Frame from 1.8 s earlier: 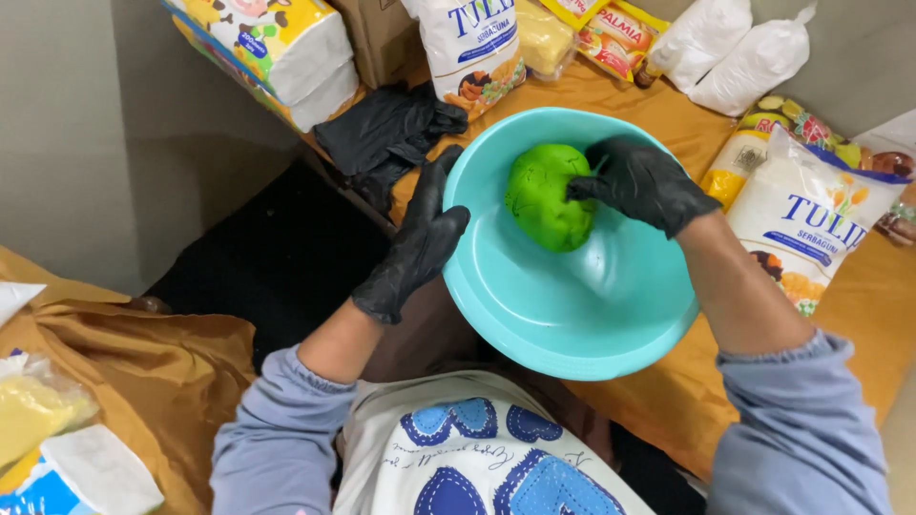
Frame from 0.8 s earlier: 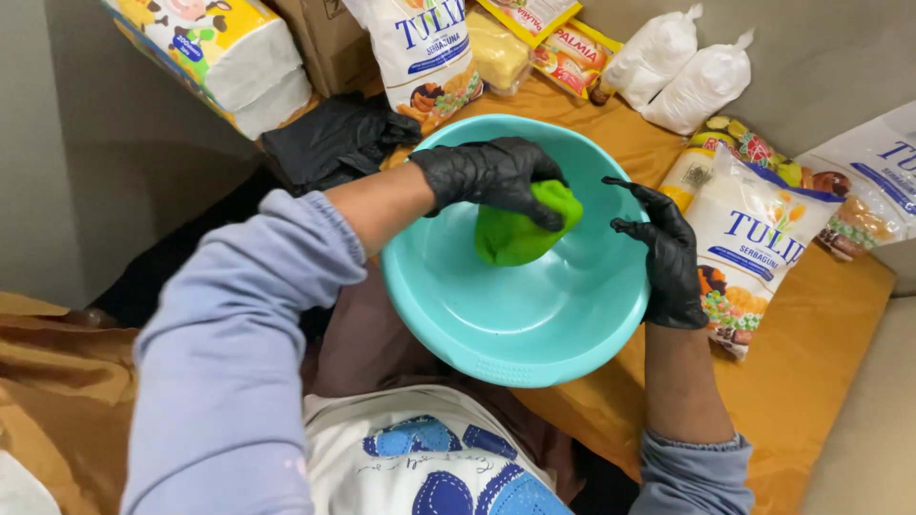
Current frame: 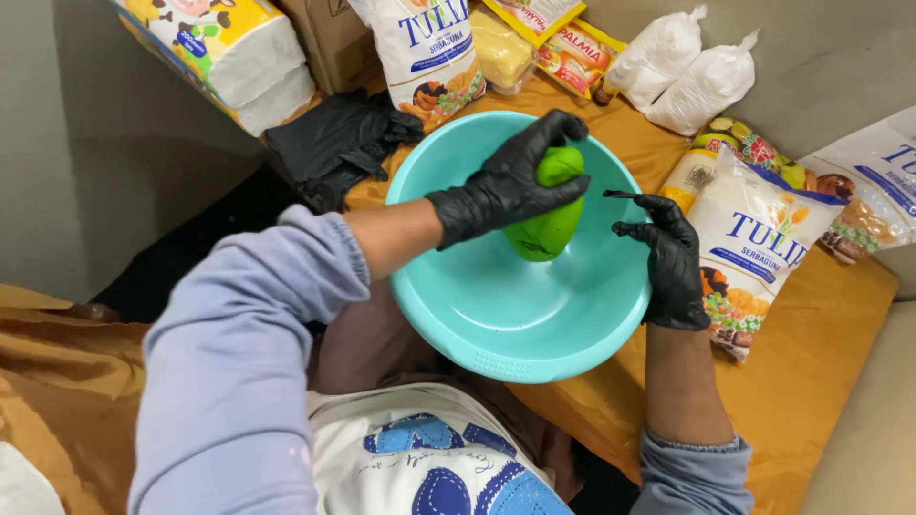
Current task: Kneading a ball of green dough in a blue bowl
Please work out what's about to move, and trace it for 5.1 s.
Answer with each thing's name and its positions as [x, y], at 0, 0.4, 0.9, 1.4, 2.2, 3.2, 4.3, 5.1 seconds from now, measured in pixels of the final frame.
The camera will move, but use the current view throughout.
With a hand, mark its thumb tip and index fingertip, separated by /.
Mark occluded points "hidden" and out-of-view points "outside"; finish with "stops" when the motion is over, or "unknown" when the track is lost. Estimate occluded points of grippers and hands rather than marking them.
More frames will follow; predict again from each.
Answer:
green dough ball: [548, 205] [534, 247] [530, 240] [542, 196] [517, 219] [534, 219] [517, 215] [521, 220]
left hand: [585, 201]/[590, 145] [537, 296]/[573, 238] [575, 192]/[558, 166] [535, 154]/[534, 145] [530, 227]/[541, 215] [510, 254]/[537, 230] [501, 189]/[487, 180] [529, 168]/[507, 197]
right hand: [628, 228]/[630, 194] [627, 224]/[630, 190] [616, 211]/[612, 185] [553, 190]/[574, 153] [553, 213]/[556, 207] [546, 257]/[574, 243] [549, 241]/[523, 199] [529, 183]/[535, 171]

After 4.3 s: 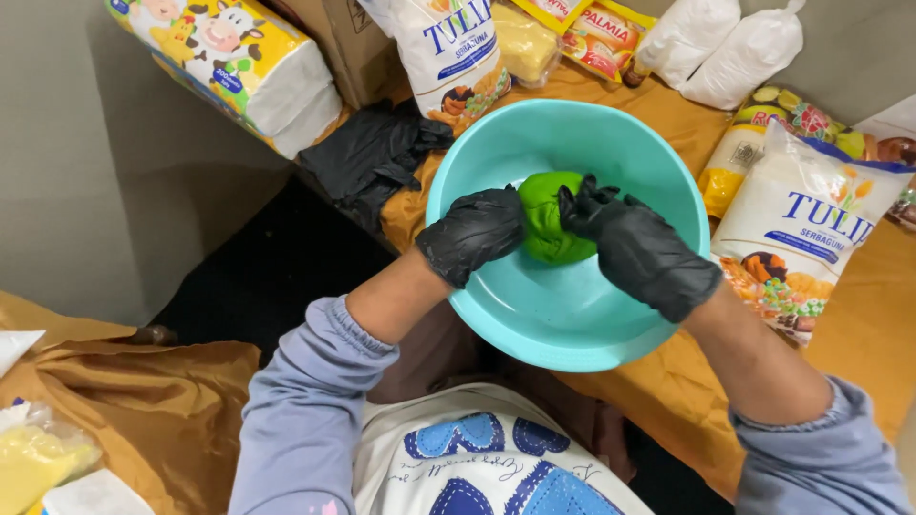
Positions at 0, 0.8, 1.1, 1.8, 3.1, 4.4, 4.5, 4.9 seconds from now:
green dough ball: [557, 217] [561, 221] [557, 223] [565, 189] [556, 192] stops
left hand: [543, 196]/[526, 186] [568, 171]/[544, 199] [567, 168]/[562, 191] [553, 153]/[556, 141] [546, 145]/[530, 144] [559, 203]/[566, 173] [562, 196]/[565, 168] [554, 156]/[541, 165]
right hand: [589, 238]/[560, 198] [566, 183]/[570, 169] [561, 191]/[554, 179] [602, 196]/[607, 167] [596, 184]/[601, 180] [586, 202]/[575, 189] [586, 199]/[577, 190] [570, 173]/[563, 170]

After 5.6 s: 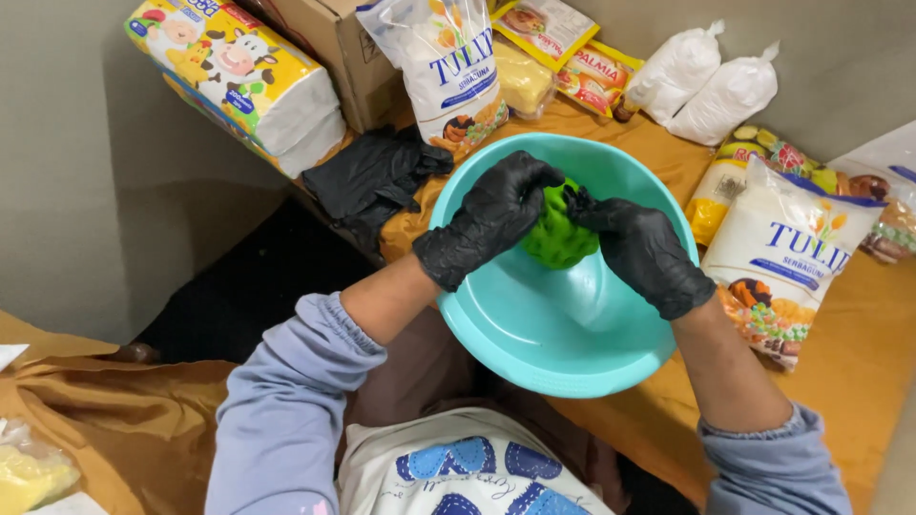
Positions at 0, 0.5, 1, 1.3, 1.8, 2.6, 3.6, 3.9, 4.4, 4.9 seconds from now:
green dough ball: [558, 225] [559, 235] [586, 190] [556, 206] [562, 230] [564, 217] [561, 221] [561, 229] [553, 245] [569, 204]
left hand: [545, 197]/[562, 177] [540, 202]/[546, 190] [562, 195]/[562, 156] [553, 221]/[564, 184] [549, 229]/[582, 203] [549, 204]/[540, 169] [555, 209]/[567, 181] [565, 227]/[571, 208] [559, 243]/[558, 210] [562, 213]/[558, 167]
right hand: [591, 221]/[574, 216] [582, 231]/[581, 227] [594, 215]/[625, 168] [598, 218]/[593, 190] [602, 210]/[596, 211] [574, 218]/[603, 173] [592, 235]/[580, 225] [595, 222]/[587, 220] [588, 241]/[579, 243] [588, 212]/[613, 185]

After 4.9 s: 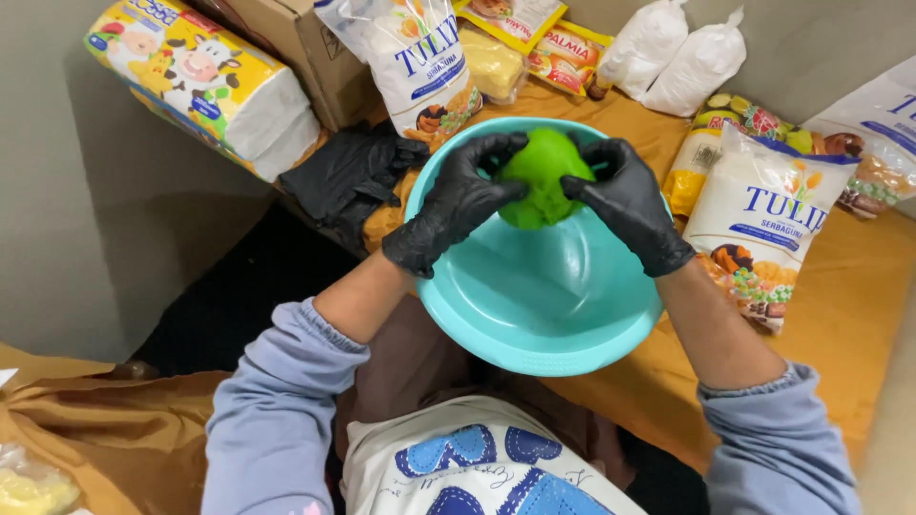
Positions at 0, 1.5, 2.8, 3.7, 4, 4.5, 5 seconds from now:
green dough ball: [541, 177] [544, 204] [540, 203] [549, 214] [553, 174] [531, 189] [535, 197]
left hand: [535, 187]/[526, 140] [517, 227]/[521, 209] [531, 180]/[535, 135] [518, 239]/[533, 202] [535, 190]/[537, 155] [526, 203]/[538, 175] [538, 201]/[534, 161]
right hand: [560, 183]/[584, 155] [578, 194]/[574, 169] [583, 198]/[564, 198] [570, 210]/[554, 176] [596, 181]/[592, 145] [571, 195]/[537, 171] [571, 182]/[548, 163]

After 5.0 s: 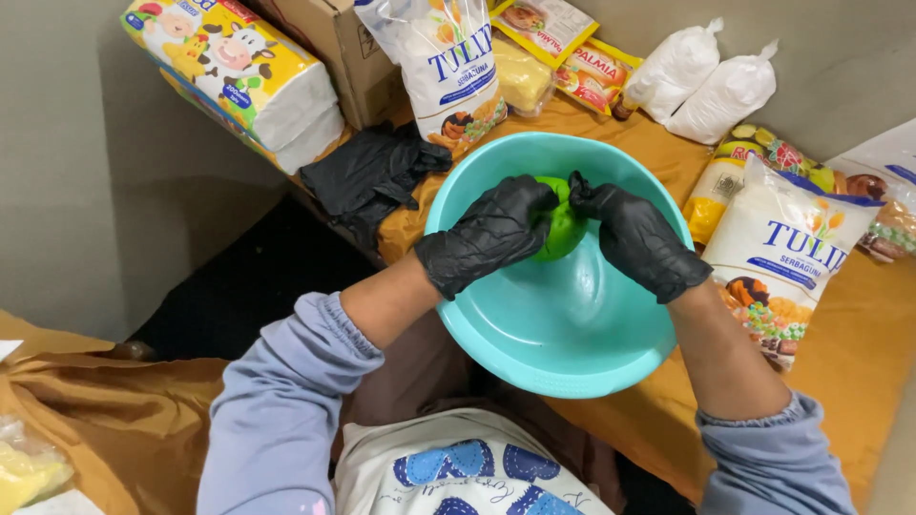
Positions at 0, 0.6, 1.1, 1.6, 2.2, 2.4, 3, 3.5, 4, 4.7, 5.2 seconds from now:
green dough ball: [554, 219] [547, 231] [545, 227] [555, 216] [549, 240] [550, 245] [551, 248] [554, 248] [552, 241] [556, 217] [555, 238]
left hand: [556, 223]/[555, 183] [548, 197]/[535, 156] [545, 207]/[522, 175] [552, 194]/[527, 191] [548, 200]/[532, 192] [537, 206]/[524, 196] [556, 208]/[546, 190] [542, 248]/[533, 222] [541, 217]/[527, 204] [539, 199]/[537, 175] [558, 253]/[563, 197]
right hand: [592, 207]/[570, 186] [569, 207]/[564, 203] [578, 261]/[560, 198] [582, 225]/[572, 193] [565, 235]/[558, 225] [576, 228]/[568, 220] [575, 234]/[558, 230] [587, 246]/[564, 242] [573, 229]/[576, 182] [595, 208]/[581, 190] [592, 224]/[576, 202]

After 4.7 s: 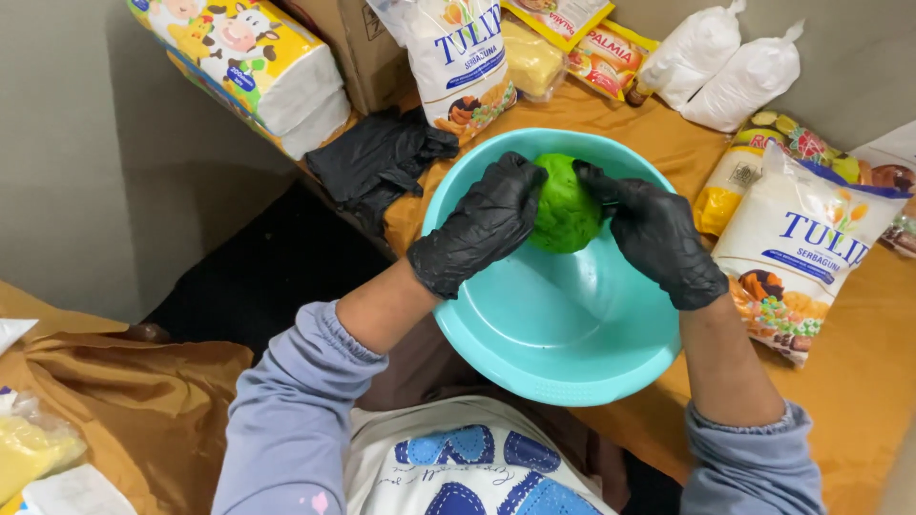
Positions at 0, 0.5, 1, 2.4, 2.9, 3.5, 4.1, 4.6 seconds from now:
green dough ball: [564, 203] [562, 225] [564, 234] [553, 224] [543, 231] [573, 195] [560, 225] [557, 229]
left hand: [547, 184]/[545, 160] [565, 241]/[571, 183] [555, 231]/[568, 184] [538, 202]/[541, 165] [534, 208]/[526, 176] [544, 184]/[549, 158] [551, 238]/[556, 190] [525, 213]/[514, 190]
right hand: [604, 195]/[590, 176] [601, 211]/[584, 189] [595, 209]/[586, 205] [600, 215]/[575, 197] [598, 213]/[585, 221] [600, 196]/[609, 163] [598, 220]/[590, 179] [612, 213]/[599, 195]

